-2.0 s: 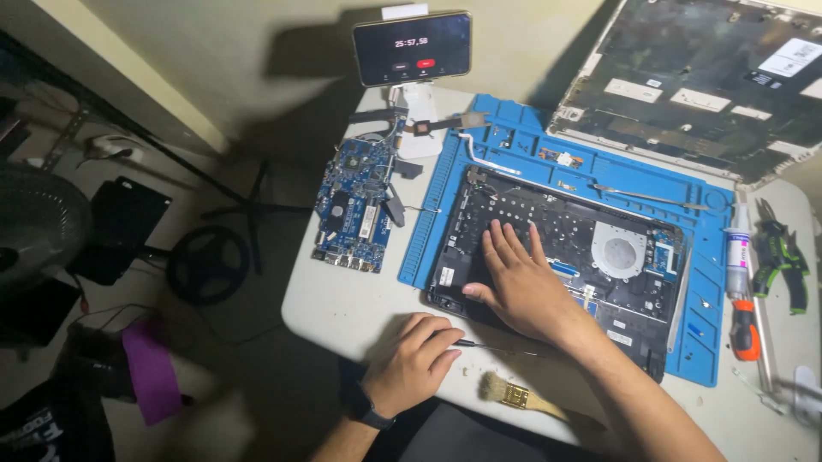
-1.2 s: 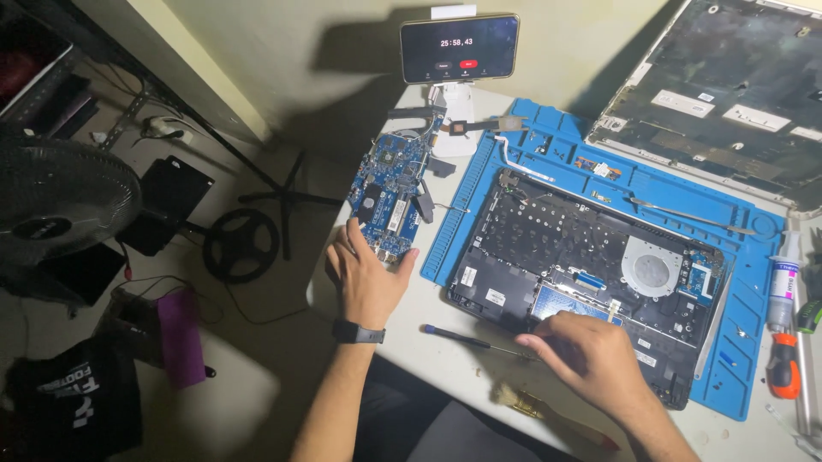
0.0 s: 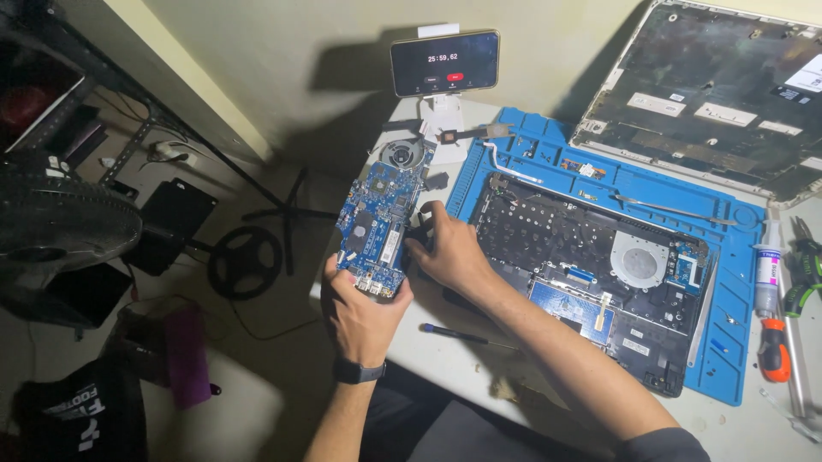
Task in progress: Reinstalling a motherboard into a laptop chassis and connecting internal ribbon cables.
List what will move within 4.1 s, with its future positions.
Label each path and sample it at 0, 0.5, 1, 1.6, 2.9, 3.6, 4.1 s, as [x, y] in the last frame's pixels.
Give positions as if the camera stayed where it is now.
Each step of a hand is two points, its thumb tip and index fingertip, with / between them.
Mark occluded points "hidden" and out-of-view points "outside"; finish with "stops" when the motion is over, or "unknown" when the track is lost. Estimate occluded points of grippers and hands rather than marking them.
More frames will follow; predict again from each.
blue laptop motherboard: [378, 223] [356, 228] [369, 246] [573, 288] [595, 286] [602, 259] [605, 251]
black wired laptop speaker: [420, 231] [463, 203] [435, 222] stops
left hand: [400, 285]/[353, 277] [378, 286]/[323, 278] [383, 318]/[321, 307] [497, 344]/[465, 283] [529, 315]/[556, 248] [529, 285]/[540, 233] [536, 280]/[547, 227]
right hand: [410, 246]/[423, 214] [451, 211]/[462, 189] [432, 230]/[440, 216] [678, 335]/[663, 347] [650, 345]/[648, 359] [676, 355]/[643, 327] [691, 376]/[679, 359]

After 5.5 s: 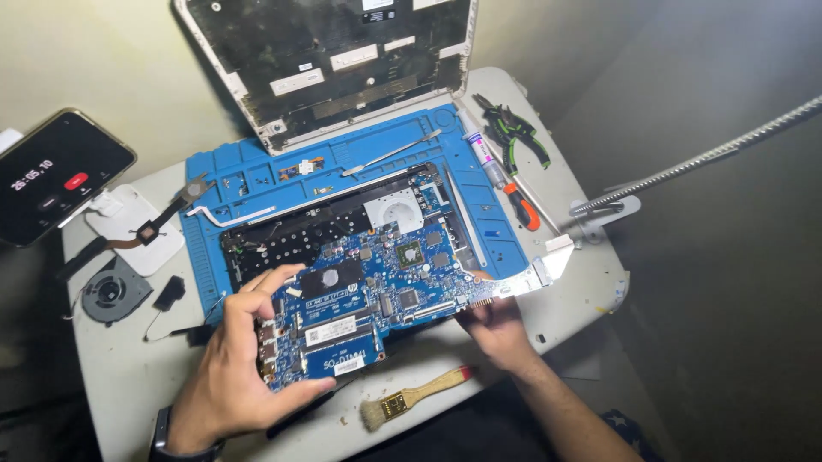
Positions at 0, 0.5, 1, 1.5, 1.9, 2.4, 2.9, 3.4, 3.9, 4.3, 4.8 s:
blue laptop motherboard: [372, 295] [395, 356] [326, 279] [352, 271] [355, 297] [352, 300] [327, 302] [334, 269] [328, 252] [328, 255] [325, 261]
left hand: [329, 381]/[269, 323] [296, 410]/[369, 343] [242, 412]/[300, 321] [346, 346]/[265, 339] [339, 379]/[269, 340] [297, 360]/[251, 310] [245, 358]/[236, 330] [246, 319]/[235, 293] [247, 300]/[238, 275] [248, 301]/[242, 277] [248, 311]/[243, 288]
right hand: [455, 309]/[466, 309] [524, 291]/[475, 239] [510, 272]/[476, 241] [444, 306]/[418, 271] [460, 276]/[422, 256] [450, 290]/[429, 304] [416, 293]/[407, 311] [429, 329]/[408, 323] [439, 260]/[440, 237] [430, 252]/[426, 236] [432, 252]/[424, 228]

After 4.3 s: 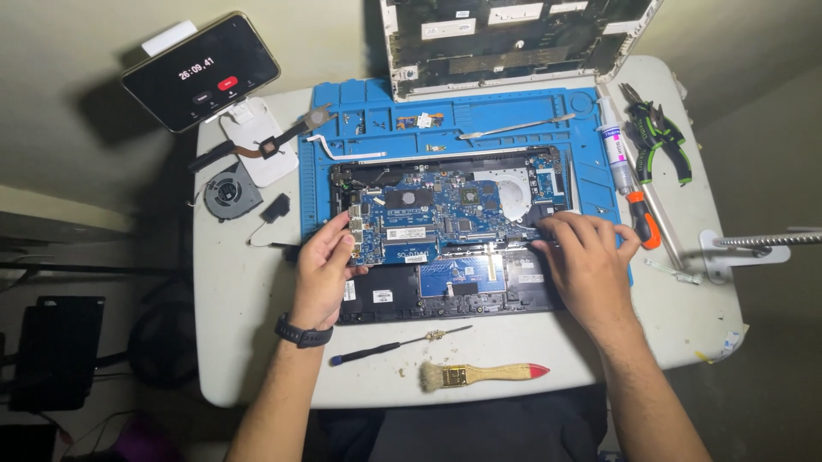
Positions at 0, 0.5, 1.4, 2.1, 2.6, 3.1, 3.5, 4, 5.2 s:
left hand: [347, 238]/[345, 214] [344, 248]/[343, 224] [348, 249]/[342, 219] [343, 246]/[338, 217] [362, 258]/[336, 207] [358, 246]/[332, 204] [356, 242]/[331, 212] [355, 239]/[330, 215] [334, 240]/[340, 212]
right hand: [539, 242]/[541, 224] [541, 243]/[541, 216] [544, 221]/[545, 213] [541, 234]/[549, 217] [537, 237]/[553, 227] [533, 228]/[556, 222] [534, 224]/[556, 220] [535, 223]/[557, 220] [534, 234]/[561, 225]

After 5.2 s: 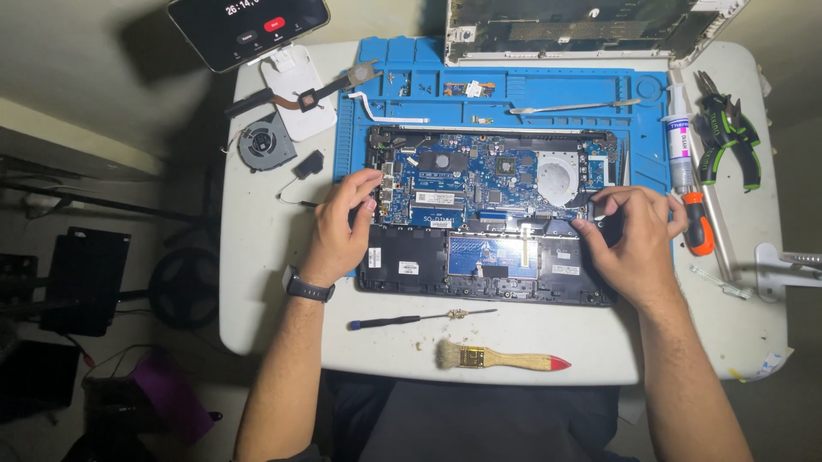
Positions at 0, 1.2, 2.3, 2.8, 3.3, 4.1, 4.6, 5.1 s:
blue laptop motherboard: [462, 182] [453, 177] [453, 176] [468, 179] [470, 183] [461, 181] [454, 183] [430, 192]
left hand: [368, 202]/[378, 174] [371, 201]/[361, 175] [389, 220]/[370, 179] [393, 219]/[378, 189] [392, 230]/[375, 194] [388, 223]/[366, 201] [385, 229]/[367, 203] [382, 236]/[357, 221]
right hand: [577, 223]/[609, 217] [566, 220]/[593, 213] [569, 217]/[593, 211] [576, 229]/[613, 203] [583, 223]/[600, 206] [574, 223]/[584, 212] [569, 221]/[578, 198] [433, 172]/[431, 158]

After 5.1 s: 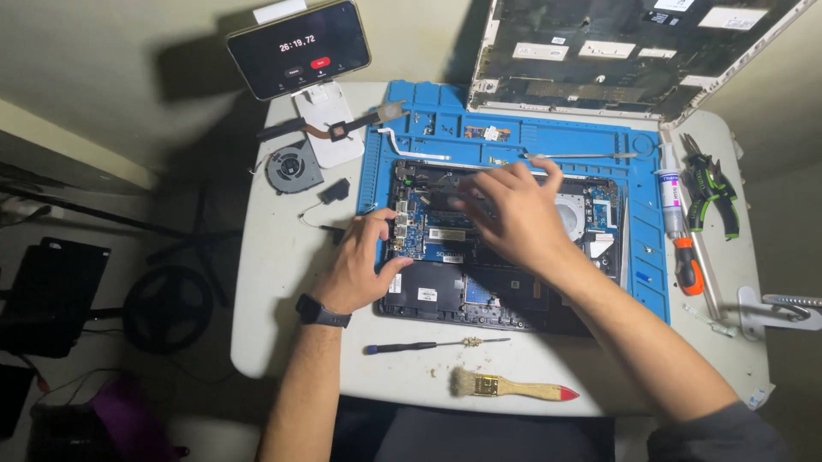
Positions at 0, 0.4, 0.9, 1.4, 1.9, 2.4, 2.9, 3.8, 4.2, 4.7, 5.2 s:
blue laptop motherboard: [456, 222] [450, 225] [448, 227] [464, 217] [470, 214] stops
left hand: [407, 260]/[385, 245] [403, 262]/[383, 248] [403, 262]/[382, 247] [405, 254]/[387, 235] [399, 250]/[393, 228] [393, 245]/[394, 221] [396, 247]/[389, 222] [409, 240]/[399, 212] [411, 250]/[396, 213] [405, 250]/[387, 218] [410, 253]/[389, 228]
right hand: [464, 203]/[464, 191] [429, 190]/[434, 180] [424, 181]/[427, 179] [501, 238]/[510, 202] [542, 253]/[552, 222] [541, 248]/[569, 242] [540, 247]/[567, 241] [541, 250]/[551, 236] [537, 252]/[551, 228] [537, 254]/[550, 237] [538, 252]/[554, 239]

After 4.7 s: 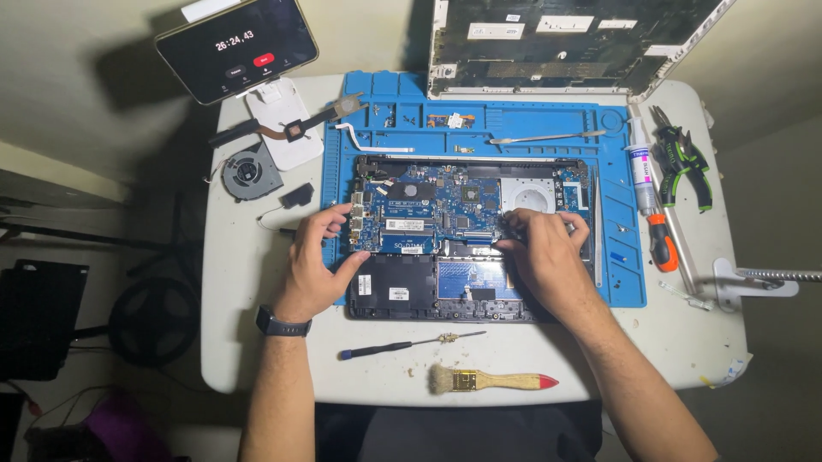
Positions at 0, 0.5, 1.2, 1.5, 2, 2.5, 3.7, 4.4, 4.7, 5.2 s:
blue laptop motherboard: [430, 207] [434, 208] [433, 207] [431, 206] [430, 203] [430, 203] [447, 208] stops
left hand: [366, 252]/[343, 220] [371, 254]/[346, 231] [369, 254]/[343, 235] [367, 249]/[343, 233] [366, 247]/[341, 234] [368, 249]/[350, 228] [402, 259]/[402, 251] [399, 261]/[400, 251] [406, 262]/[403, 254] [557, 274]/[562, 259]
right hand: [505, 244]/[516, 225] [505, 242]/[519, 228] [505, 241]/[521, 232] [505, 241]/[521, 233] [506, 235]/[518, 221] [506, 239]/[518, 221] [567, 274]/[576, 241] [554, 254]/[569, 228] [572, 228]/[575, 220] [583, 205]/[584, 199]

